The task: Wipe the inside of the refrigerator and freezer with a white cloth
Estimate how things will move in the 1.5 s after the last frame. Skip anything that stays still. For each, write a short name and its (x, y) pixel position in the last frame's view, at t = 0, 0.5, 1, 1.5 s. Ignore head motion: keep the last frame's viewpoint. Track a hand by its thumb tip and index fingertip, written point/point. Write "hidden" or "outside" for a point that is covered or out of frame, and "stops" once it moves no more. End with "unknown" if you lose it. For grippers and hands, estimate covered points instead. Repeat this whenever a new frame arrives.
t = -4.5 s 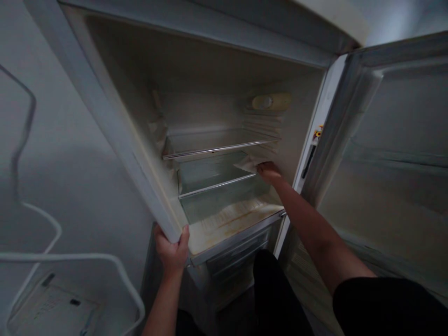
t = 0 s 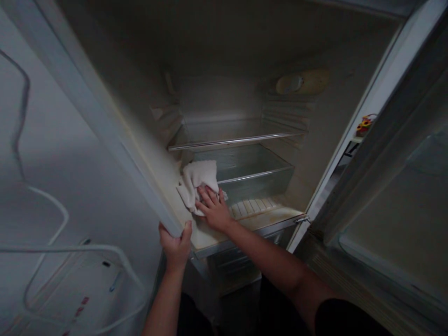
white cloth: (199, 184) (261, 189) (233, 191) (192, 193)
right hand: (200, 217)/(193, 202) (257, 197)/(266, 188) unknown

